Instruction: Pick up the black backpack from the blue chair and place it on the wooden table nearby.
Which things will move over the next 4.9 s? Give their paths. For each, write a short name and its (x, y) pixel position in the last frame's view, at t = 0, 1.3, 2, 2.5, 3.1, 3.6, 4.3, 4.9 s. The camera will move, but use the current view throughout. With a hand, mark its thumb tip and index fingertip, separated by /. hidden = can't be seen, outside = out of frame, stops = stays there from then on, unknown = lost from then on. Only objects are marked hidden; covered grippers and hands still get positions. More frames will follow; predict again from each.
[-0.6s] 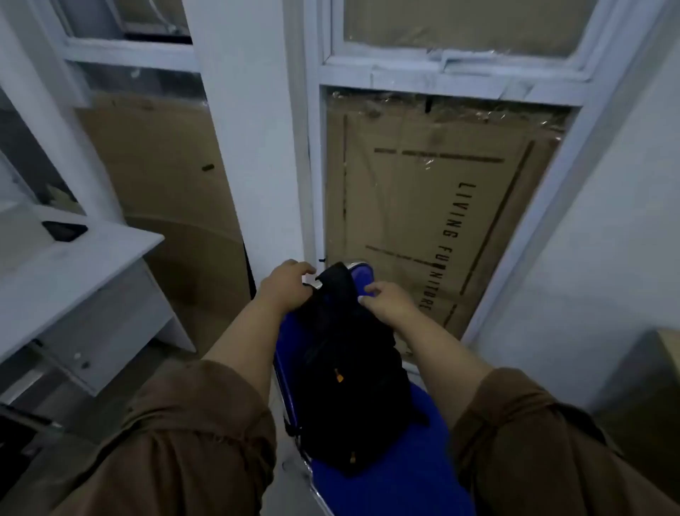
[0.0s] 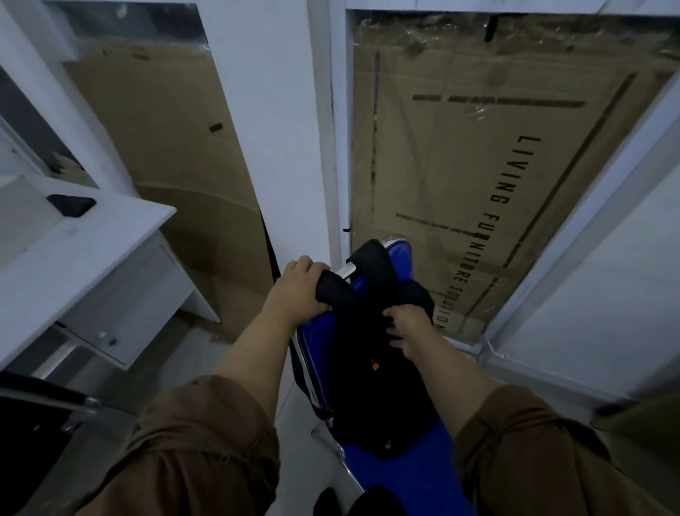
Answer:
black backpack with orange zipper pulls: (377, 362) (430, 392) (469, 415) (663, 452) outside hidden hidden hidden
left hand: (330, 305)/(326, 269) (411, 269)/(397, 243) (485, 310)/(506, 307) (614, 323)/(598, 332) outside unknown
right hand: (384, 314)/(380, 315) (458, 317)/(458, 335) (527, 321)/(515, 314) outside outside unknown

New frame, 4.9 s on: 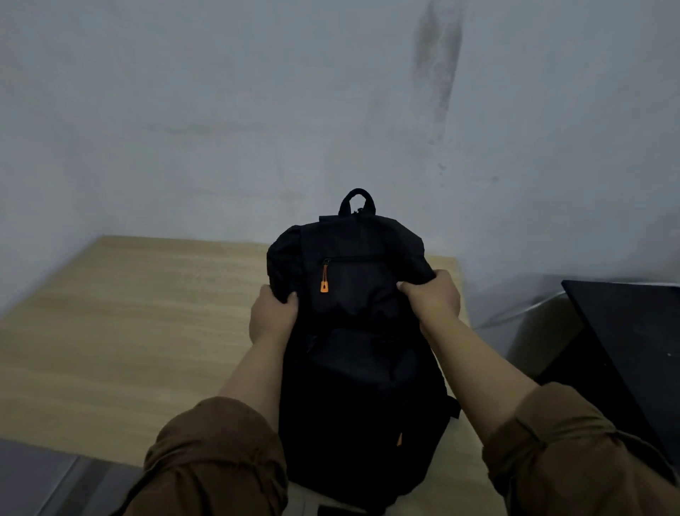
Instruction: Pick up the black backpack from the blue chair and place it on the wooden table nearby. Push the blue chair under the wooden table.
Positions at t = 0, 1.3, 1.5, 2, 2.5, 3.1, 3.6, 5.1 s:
black backpack with orange zipper pulls: (359, 356) (364, 329) (351, 318) stops
left hand: (293, 292)/(281, 295) (302, 279)/(304, 274) (266, 320)/(272, 314) outside unknown
right hand: (400, 281)/(422, 278) (379, 271)/(380, 257) (328, 304)/(319, 297) outside unknown

